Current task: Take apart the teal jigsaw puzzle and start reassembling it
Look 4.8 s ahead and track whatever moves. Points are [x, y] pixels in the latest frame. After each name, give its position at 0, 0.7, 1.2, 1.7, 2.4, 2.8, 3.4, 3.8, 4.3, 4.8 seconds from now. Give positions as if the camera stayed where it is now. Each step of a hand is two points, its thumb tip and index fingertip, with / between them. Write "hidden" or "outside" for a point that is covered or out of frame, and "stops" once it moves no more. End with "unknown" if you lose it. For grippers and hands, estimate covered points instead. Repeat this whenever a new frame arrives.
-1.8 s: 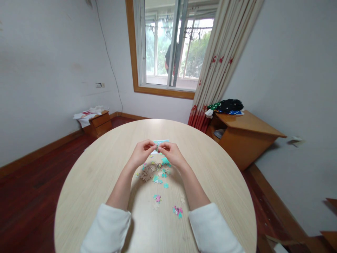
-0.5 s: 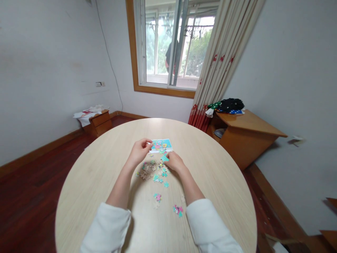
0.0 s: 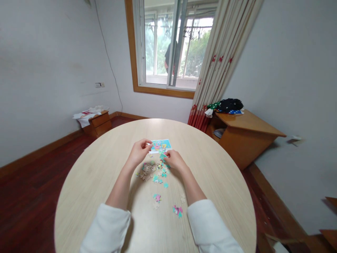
teal jigsaw section: [163, 156] [160, 145] [158, 145] [158, 145] [157, 144] [160, 145] [158, 143] stops
left hand: [154, 145]/[153, 145] [157, 144]/[155, 146] [160, 146]/[156, 150] [159, 146]/[156, 150] [156, 145]/[152, 151] [157, 147]/[151, 152] [157, 146]/[154, 151] stops
right hand: [166, 159]/[165, 160] [160, 143]/[162, 149] [158, 144]/[160, 150] [160, 142]/[163, 150] [159, 144]/[158, 145] [161, 141]/[161, 144] [157, 146]/[157, 146] [156, 145]/[158, 149] [157, 146]/[158, 149] [157, 145]/[160, 151]

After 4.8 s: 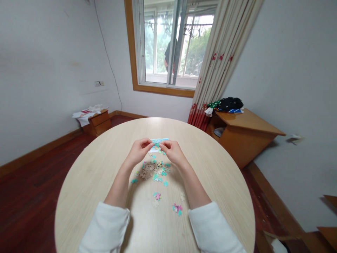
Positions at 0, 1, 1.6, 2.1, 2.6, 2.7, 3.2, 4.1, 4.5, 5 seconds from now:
teal jigsaw section: [157, 144] [161, 150] hidden hidden hidden hidden hidden hidden hidden hidden
left hand: [158, 144]/[154, 148] [151, 145]/[143, 151] [149, 143]/[143, 150] [150, 143]/[144, 149] [149, 143]/[144, 149] [149, 143]/[144, 149] [152, 146]/[147, 151] [155, 147]/[152, 150] [153, 145]/[150, 148] [152, 146]/[150, 148]
right hand: [157, 144]/[160, 150] [161, 148]/[164, 156] [153, 175]/[148, 165] [159, 163]/[156, 167] [150, 178]/[147, 174] [150, 177]/[149, 174] [153, 160]/[152, 164] [154, 150]/[158, 147] [159, 151]/[158, 152] [167, 162]/[164, 158]

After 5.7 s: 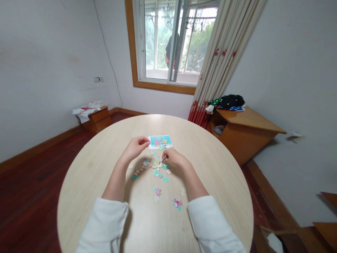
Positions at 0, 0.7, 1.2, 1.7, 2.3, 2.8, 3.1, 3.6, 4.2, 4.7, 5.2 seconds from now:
small multicolored jigsaw section: [162, 147] [162, 147] [162, 147] [163, 148] [166, 147] [165, 142] [158, 139] [157, 138] [157, 138] [158, 139] [161, 139]
left hand: [152, 143]/[150, 145] [151, 143]/[149, 145] [150, 142]/[149, 145] [150, 141]/[150, 145] [151, 142]/[149, 145] [151, 142]/[150, 145] [158, 142]/[155, 145] [156, 140]/[153, 144] [157, 139]/[154, 140] [155, 139]/[152, 139] [153, 138]/[149, 137]
right hand: [167, 162]/[163, 161] [168, 151]/[168, 156] [163, 153]/[161, 148] [162, 154]/[160, 150] [164, 154]/[162, 150] [167, 142]/[163, 139] [160, 138]/[159, 137] [158, 138]/[159, 135] [158, 137]/[159, 136] [160, 136]/[162, 137] [162, 136]/[165, 134]

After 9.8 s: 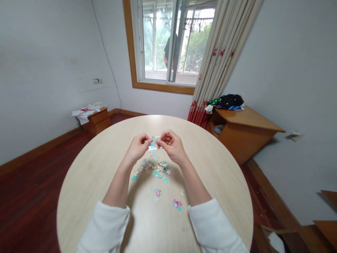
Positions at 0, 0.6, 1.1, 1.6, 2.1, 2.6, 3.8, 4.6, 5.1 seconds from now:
left hand: [154, 140]/[150, 144] [155, 139]/[156, 140] [156, 140]/[158, 140] [159, 144]/[160, 139] [157, 141]/[155, 136] [153, 142]/[153, 136] [151, 142]/[153, 138] stops
right hand: [155, 141]/[162, 138] [160, 135]/[163, 135] [150, 147]/[152, 144] [156, 142]/[155, 143] [154, 142]/[155, 142] [159, 142]/[157, 142] [158, 172]/[154, 165] [163, 170]/[159, 168] [163, 170]/[161, 167]

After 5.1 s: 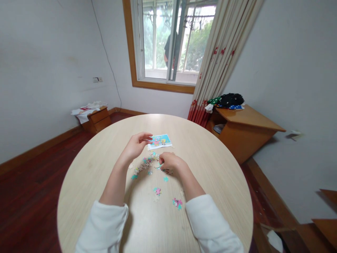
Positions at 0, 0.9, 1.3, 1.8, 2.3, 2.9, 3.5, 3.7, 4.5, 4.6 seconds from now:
teal patterned jigsaw piece: hidden [156, 169] [156, 161] [155, 149] [156, 143] stops
left hand: [150, 142]/[152, 138] [150, 143]/[153, 137] [152, 143]/[154, 139] [156, 145]/[153, 148] [156, 139]/[153, 138] [155, 138]/[153, 136] [156, 139]/[155, 141] [156, 139]/[153, 138] stops
right hand: [162, 168]/[161, 166] [161, 172]/[158, 169] [157, 164]/[157, 163] [152, 152]/[154, 148] [156, 143]/[157, 139] [153, 147]/[154, 144] [153, 145]/[155, 143] [153, 145]/[155, 142] [157, 141]/[155, 140] [157, 141]/[156, 140]

